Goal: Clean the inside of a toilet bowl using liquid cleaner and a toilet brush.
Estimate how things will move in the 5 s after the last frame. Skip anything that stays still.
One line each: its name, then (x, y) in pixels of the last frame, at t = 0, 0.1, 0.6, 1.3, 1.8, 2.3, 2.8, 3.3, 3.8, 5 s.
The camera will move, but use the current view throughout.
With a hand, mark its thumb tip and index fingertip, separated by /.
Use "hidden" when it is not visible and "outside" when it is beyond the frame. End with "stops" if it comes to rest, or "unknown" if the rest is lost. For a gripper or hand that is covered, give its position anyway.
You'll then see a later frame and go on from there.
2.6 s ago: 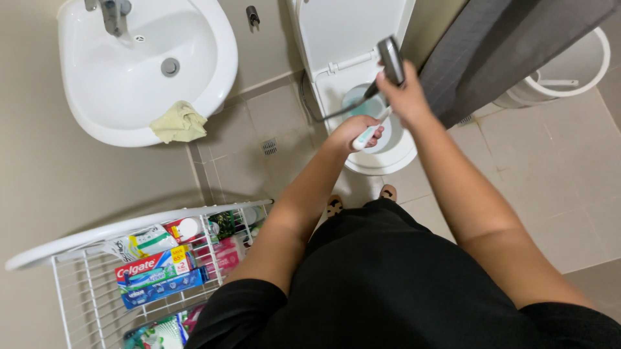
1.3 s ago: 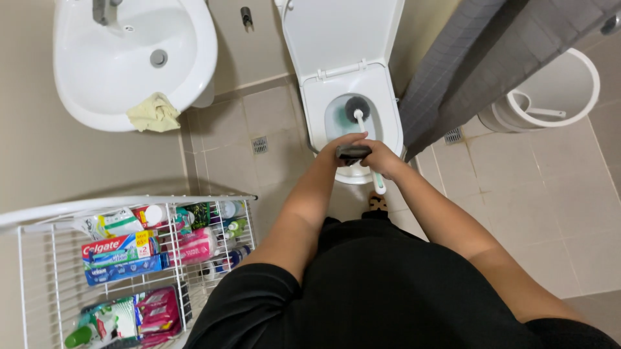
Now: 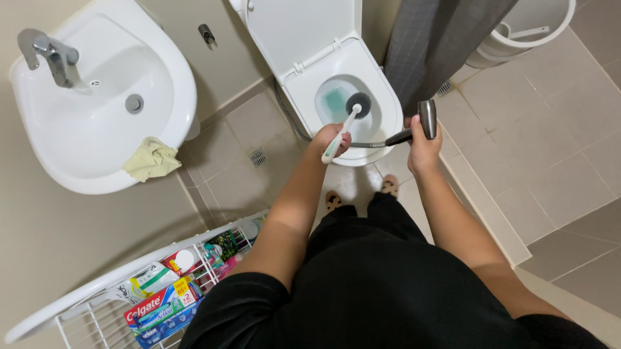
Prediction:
white toilet brush with dark head: (346, 125) (347, 129) (337, 124) (339, 134) (340, 136) (339, 135) (339, 130) (340, 131) (338, 126) (336, 124)
dark metal bidet sprayer: (420, 126) (420, 124) (387, 134) (381, 134) (383, 133) (386, 130) (383, 127) (383, 127) (383, 122) (381, 120)
left hand: (343, 124)/(346, 132) (346, 125)/(348, 133) (333, 130)/(339, 135) (336, 138)/(339, 144) (337, 139)/(339, 146) (341, 140)/(340, 146) (342, 138)/(343, 145) (343, 146)/(340, 149) (338, 152)/(333, 148) (332, 148)/(328, 148)
right hand: (416, 111)/(420, 117) (413, 112)/(415, 119) (376, 139)/(382, 142) (378, 135)/(381, 139) (379, 134)/(381, 138) (379, 131)/(382, 134) (377, 128)/(381, 131) (376, 129)/(381, 131) (374, 124)/(380, 127) (374, 124)/(379, 125)

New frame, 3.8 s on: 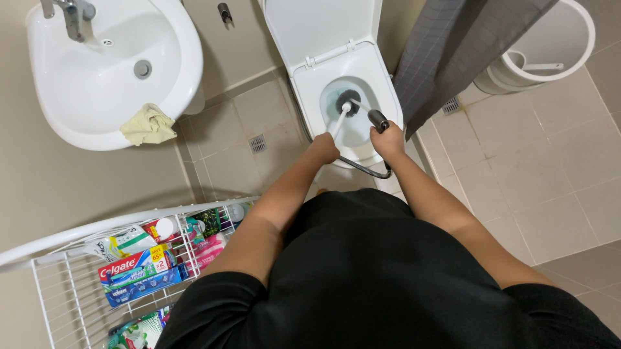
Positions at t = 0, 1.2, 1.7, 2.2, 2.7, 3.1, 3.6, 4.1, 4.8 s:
left hand: (334, 151)/(330, 147) (328, 146)/(325, 146) (333, 136)/(333, 141) (329, 132)/(335, 135) (330, 132)/(337, 139) (331, 136)/(338, 140) (327, 130)/(339, 132) (327, 131)/(337, 133) (338, 150)/(338, 154)
right hand: (371, 129)/(378, 133) (372, 128)/(377, 131) (380, 128)/(387, 132) (380, 133)/(386, 138) (382, 133)/(387, 140) (379, 135)/(384, 140) (379, 137)/(384, 142) (379, 140)/(383, 145) (377, 135)/(382, 140)

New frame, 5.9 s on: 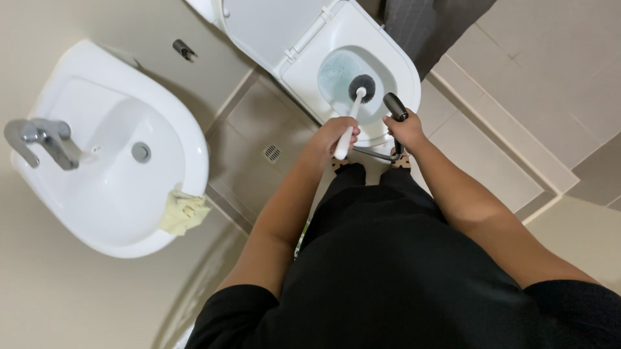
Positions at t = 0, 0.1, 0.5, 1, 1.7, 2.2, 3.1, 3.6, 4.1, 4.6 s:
white toilet brush with dark head: (353, 114) (355, 113) (358, 89) (348, 91) (330, 101) (347, 98) outside (366, 16) (372, 5) (380, 8)
dark metal bidet sprayer: (397, 113) (396, 115) (389, 111) (389, 108) (391, 106) (388, 107) (400, 97) (399, 91) (392, 89) (394, 82)
left hand: (356, 125)/(356, 131) (361, 123)/(361, 126) (360, 111)/(357, 114) (346, 113)/(344, 111) (324, 116)/(327, 117) (334, 117)/(337, 117) (368, 15)/(367, 20) (359, 24)/(359, 24) (370, 12)/(365, 12) (363, 20)/(358, 25)
right hand: (384, 117)/(391, 121) (384, 118)/(390, 122) (375, 112)/(381, 117) (378, 110)/(383, 115) (379, 109)/(385, 114) (378, 111)/(384, 115) (389, 95)/(393, 101) (388, 86)/(390, 96) (383, 83)/(385, 93) (385, 79)/(387, 88)

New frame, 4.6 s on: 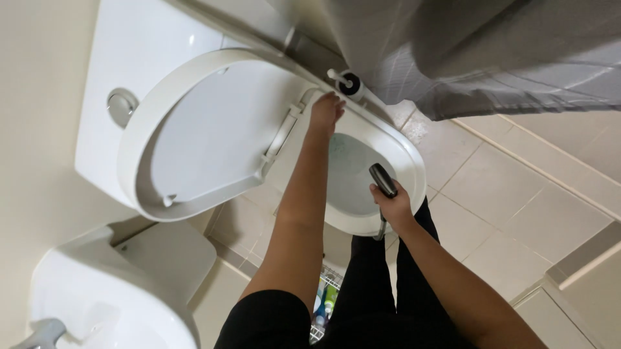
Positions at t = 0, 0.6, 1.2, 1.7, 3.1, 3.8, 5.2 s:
dark metal bidet sprayer: (384, 186) (405, 239) (423, 238) (433, 246) (418, 251) (369, 238) (347, 219)
left hand: (336, 95)/(333, 92) (346, 252)/(346, 239) (415, 280)/(396, 251) (450, 286)/(424, 255) (437, 311)/(421, 284) (379, 272)/(369, 249) (340, 233)/(341, 209)
right hand: (371, 184)/(376, 193) (393, 245)/(405, 238) (411, 245)/(424, 243) (417, 258)/(428, 247) (403, 257)/(410, 254) (354, 246)/(363, 243) (331, 220)/(348, 222)

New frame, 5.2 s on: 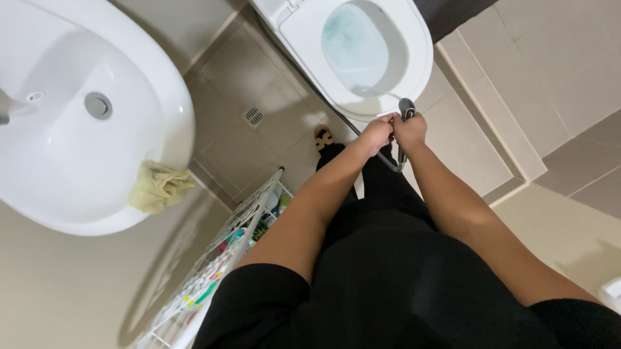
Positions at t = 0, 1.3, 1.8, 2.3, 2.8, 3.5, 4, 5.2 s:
dark metal bidet sprayer: (407, 116) (356, 58) (349, 54) outside outside outside outside outside
left hand: (395, 129)/(395, 113) (348, 81)/(344, 56) (340, 71)/(341, 50) (320, 9)/outside outside outside outside outside
right hand: (391, 114)/(402, 122) (339, 61)/(352, 65) (335, 55)/(343, 57) outside outside outside outside outside

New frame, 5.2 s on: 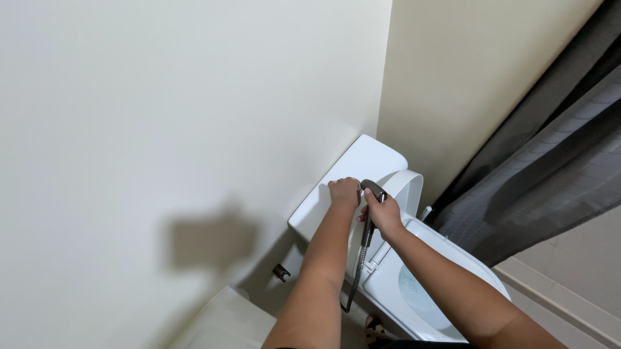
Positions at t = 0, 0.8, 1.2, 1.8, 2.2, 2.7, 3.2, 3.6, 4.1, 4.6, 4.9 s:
dark metal bidet sprayer: (374, 200) (377, 204) (382, 213) (520, 343) outside outside outside outside outside outside (380, 336)
left hand: (351, 195)/(353, 196) (356, 202)/(357, 195) (363, 213)/(363, 205) (462, 324)/(456, 302) outside outside outside outside outside outside outside
right hand: (367, 192)/(369, 201) (373, 196)/(373, 205) (378, 205)/(375, 213) (512, 333)/(512, 343) outside outside outside outside outside outside (372, 255)/(369, 237)

